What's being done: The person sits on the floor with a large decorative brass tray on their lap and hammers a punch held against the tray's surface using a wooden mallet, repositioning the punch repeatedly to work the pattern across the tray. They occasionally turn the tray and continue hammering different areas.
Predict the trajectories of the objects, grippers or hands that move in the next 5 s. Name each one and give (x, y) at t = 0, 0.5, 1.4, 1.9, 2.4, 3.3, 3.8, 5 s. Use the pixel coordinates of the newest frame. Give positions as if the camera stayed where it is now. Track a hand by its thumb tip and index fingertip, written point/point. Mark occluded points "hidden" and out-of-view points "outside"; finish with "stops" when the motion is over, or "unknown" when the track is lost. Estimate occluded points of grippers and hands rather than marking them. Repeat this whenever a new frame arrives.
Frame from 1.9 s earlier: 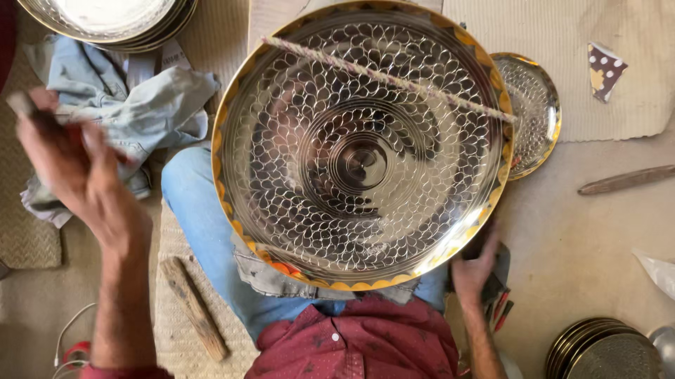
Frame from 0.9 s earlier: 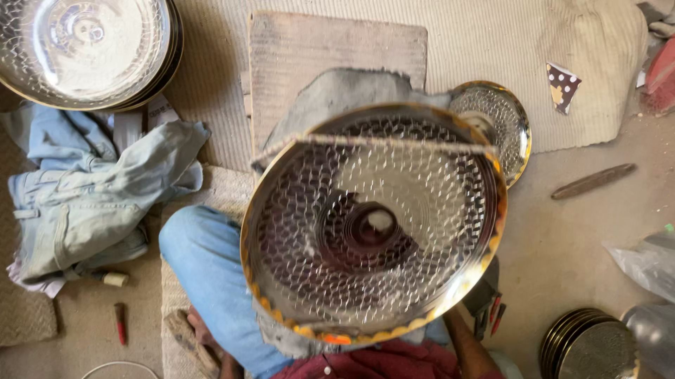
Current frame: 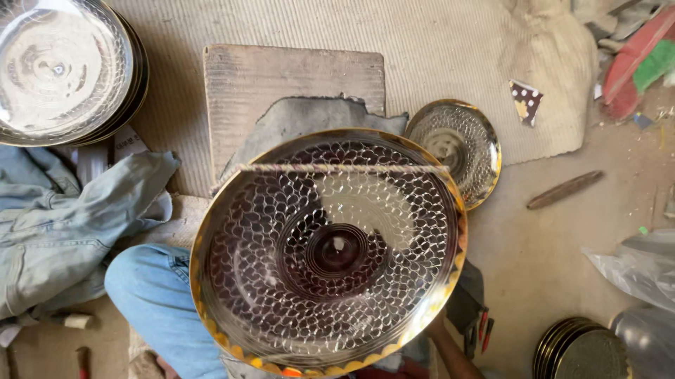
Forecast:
large patterned brass tray: (329, 253) (329, 253) (330, 224) (333, 229) (332, 237) (338, 246) stops
metal punch with red band: hidden hidden (243, 107) (244, 126) (240, 135) (351, 194) (346, 181) (349, 168)
left hand: (194, 298)/(182, 299) (182, 308)/(169, 310) (261, 112)/(248, 104) (261, 127)/(252, 120) (249, 137)/(252, 120) (328, 198)/(354, 180) (362, 199)/(354, 152) (362, 190)/(353, 143)
right hand: (414, 281)/(424, 261) (411, 265)/(425, 239) (426, 206)/(423, 187) (465, 172)/(470, 144) (437, 149)/(432, 124) (479, 190)/(490, 169) (419, 276)/(427, 251) (506, 250)/(530, 204)

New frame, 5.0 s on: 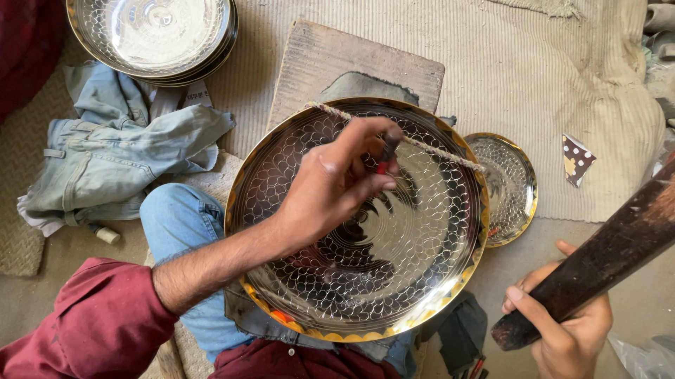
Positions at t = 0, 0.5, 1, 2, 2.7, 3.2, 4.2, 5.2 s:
metal punch with red band: (386, 158) (395, 167) (402, 169) (406, 176) stops
dark wooden mallet: (596, 258) (595, 225) (596, 215) (617, 238) (616, 233) (523, 151) (482, 160) (555, 142)
left hand: (392, 183)/(396, 135) (397, 191)/(408, 139) (401, 192)/(414, 146) (398, 197)/(420, 151) (400, 193)/(423, 148) (391, 189)/(425, 144) (397, 191)/(418, 143) (392, 196)/(416, 151)
right hand: (519, 291)/(556, 253) (508, 283)/(552, 234) (511, 269)/(555, 225) (569, 246)/(587, 231) (558, 227)/(570, 240) (524, 218)/(569, 148) (515, 224)/(521, 147) (525, 220)/(579, 121)

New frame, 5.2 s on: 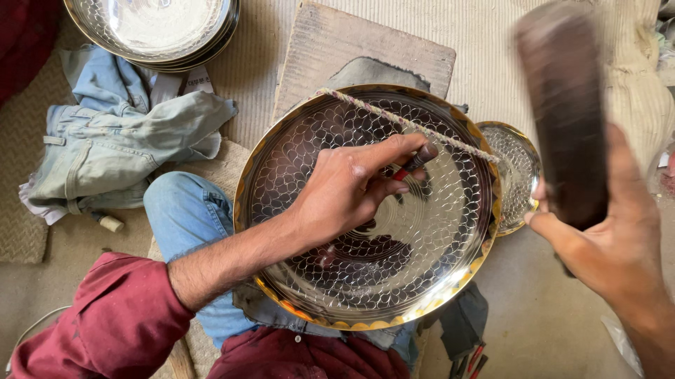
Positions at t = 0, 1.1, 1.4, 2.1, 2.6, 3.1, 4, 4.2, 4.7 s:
metal punch with red band: (411, 165) (390, 194) (391, 195) (396, 202) (412, 173) (444, 238) (442, 253) stops
dark wooden mallet: (567, 132) (600, 181) (486, 192) (516, 180) (545, 253) (489, 305) (506, 319) (530, 329) (484, 301)
left hand: (399, 186)/(425, 141) (387, 211)/(403, 175) (392, 212)/(404, 177) (392, 217)/(408, 183) (406, 188)/(432, 153) (426, 237)/(477, 239) (419, 255)/(475, 273) (418, 252)/(476, 263) (417, 251)/(476, 269)
right hand: (532, 211)/(593, 110) (527, 239)/(589, 190) (510, 243)/(531, 176) (509, 252)/(533, 174) (478, 282)/(545, 250) (427, 313)/(463, 300) (454, 322)/(503, 324) (459, 321)/(528, 326) (458, 320)/(513, 312)

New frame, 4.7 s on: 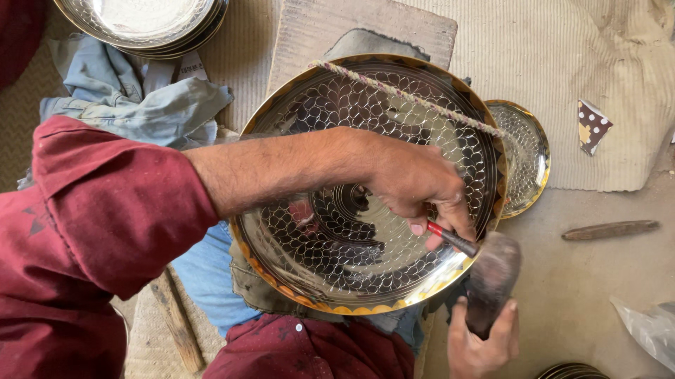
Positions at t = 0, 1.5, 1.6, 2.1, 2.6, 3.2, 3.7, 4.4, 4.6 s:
metal punch with red band: (447, 236) (417, 213) (416, 217) (418, 222) (417, 218) (412, 221) (452, 165) (456, 183) (451, 181)
dark wooden mallet: (490, 284) (509, 286) (513, 288) (487, 280) (509, 288) (468, 269) (502, 257) (576, 295) (545, 214)
left hand: (420, 235)/(482, 252) (391, 220)/(446, 218) (392, 223)/(446, 226) (393, 226)/(448, 233) (393, 225)/(449, 229) (393, 222)/(442, 228) (438, 186)/(484, 143) (427, 189)/(485, 167) (422, 188)/(483, 163)
right hand: (464, 304)/(520, 294) (453, 306)/(526, 295) (458, 305)/(531, 299) (454, 307)/(512, 290) (449, 311)/(504, 286) (454, 305)/(502, 288) (442, 281)/(476, 262) (537, 268)/(659, 282) (506, 255)/(563, 227)

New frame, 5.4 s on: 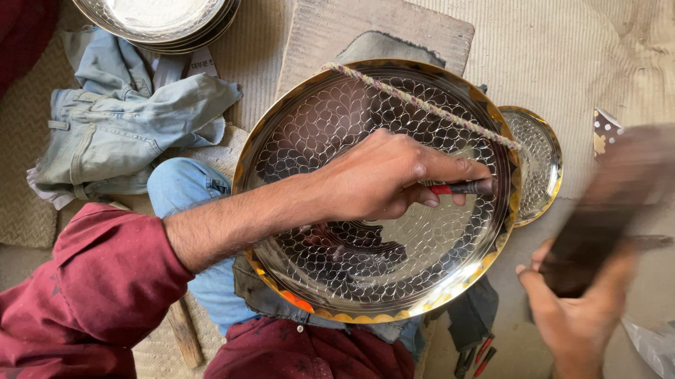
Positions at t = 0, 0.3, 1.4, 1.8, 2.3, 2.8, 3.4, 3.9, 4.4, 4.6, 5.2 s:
metal punch with red band: (458, 187) (443, 167) (423, 197) (422, 204) (369, 136) (358, 142) (362, 148) (364, 143) (369, 144) (369, 148) (376, 180)
dark wooden mallet: (603, 216) (567, 235) (506, 232) (504, 234) (547, 207) (509, 99) (478, 75) (481, 62) (471, 81) (465, 107) (493, 103)
left hand: (430, 199)/(487, 171) (423, 189)/(466, 153) (401, 207)/(447, 181) (400, 213)/(449, 192) (377, 154)/(378, 112) (368, 157)/(352, 117) (373, 157)/(359, 122) (375, 155)/(359, 120) (380, 159)/(365, 121) (376, 158)/(364, 122) (389, 192)/(375, 166)
right hand: (520, 269)/(611, 218) (506, 279)/(579, 235) (512, 281)/(554, 233) (514, 279)/(566, 228) (527, 259)/(586, 209) (581, 164)/(578, 87) (584, 133)/(529, 61) (593, 127)/(516, 48) (580, 137)/(516, 40) (583, 134)/(498, 62) (611, 144)/(540, 71)

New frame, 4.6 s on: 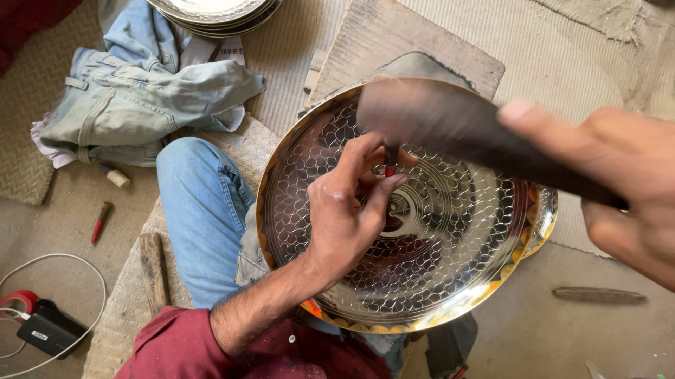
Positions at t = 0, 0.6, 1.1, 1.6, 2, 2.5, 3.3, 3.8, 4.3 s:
metal punch with red band: (390, 161) (391, 193) (389, 196) (391, 196) (402, 199) (357, 342) (465, 196) (443, 230) (438, 244)
dark wooden mallet: (487, 139) (512, 140) (490, 181) (509, 176) (508, 187) (618, 291) (488, 328) (486, 341) (495, 355)
left hand: (395, 172)/(391, 135) (400, 206)/(393, 180) (400, 209)/(394, 184) (402, 210)/(394, 184) (402, 210)/(405, 179) outside/(385, 369) (442, 209)/(499, 187) (418, 230)/(474, 240) (415, 238)/(466, 263)
right hand: (592, 183)/(528, 103) (615, 197)/(564, 119) (595, 224)/(530, 153) (610, 221)/(528, 156) (605, 232)/(544, 163) (520, 287)/(567, 282) (429, 324)/(468, 318) (418, 331)/(472, 334) (427, 336)/(486, 349)

